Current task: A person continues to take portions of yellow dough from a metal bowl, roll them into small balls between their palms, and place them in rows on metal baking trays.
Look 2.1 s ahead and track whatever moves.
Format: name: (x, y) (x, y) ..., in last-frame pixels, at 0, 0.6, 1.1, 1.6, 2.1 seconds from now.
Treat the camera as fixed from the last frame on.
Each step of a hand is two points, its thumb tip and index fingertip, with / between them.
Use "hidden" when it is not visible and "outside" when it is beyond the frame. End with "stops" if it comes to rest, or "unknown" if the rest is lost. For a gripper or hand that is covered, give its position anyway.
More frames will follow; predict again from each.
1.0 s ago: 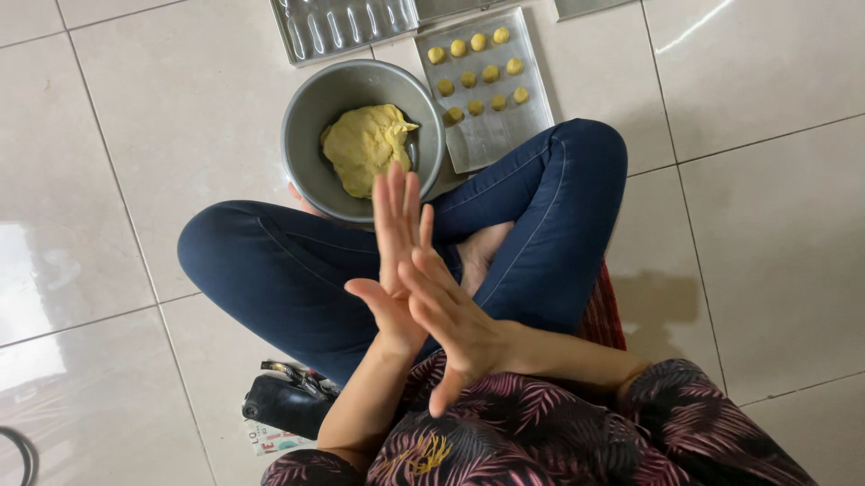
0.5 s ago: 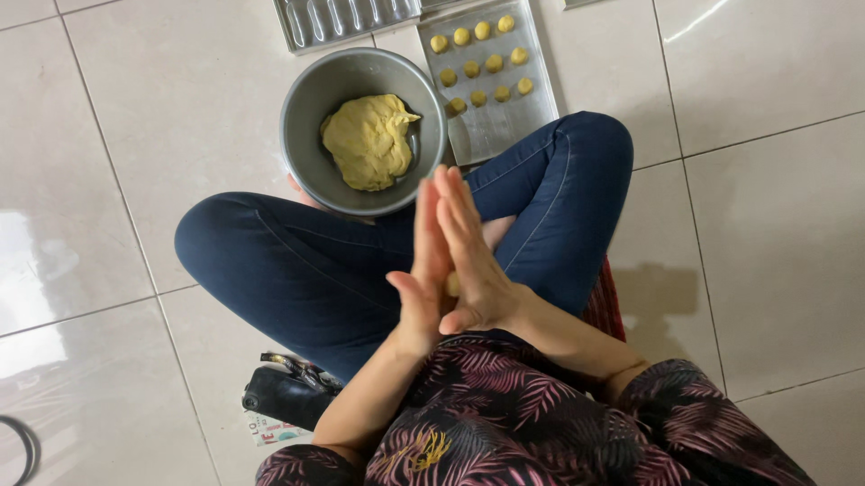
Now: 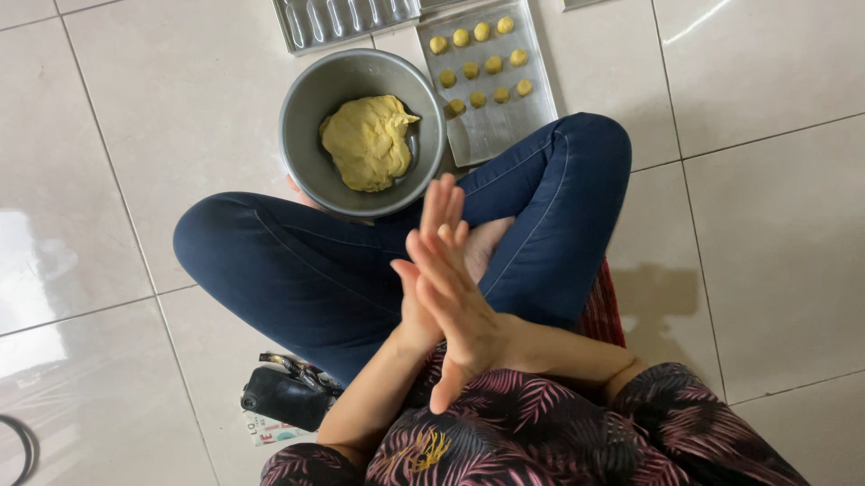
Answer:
left hand: (402, 258)/(432, 189) (362, 266)/(410, 168) (393, 254)/(437, 181) (362, 243)/(415, 170) (364, 246)/(418, 169)
right hand: (436, 402)/(416, 261) (425, 335)/(430, 205) (425, 363)/(429, 230) (413, 383)/(402, 260) (408, 353)/(406, 229)

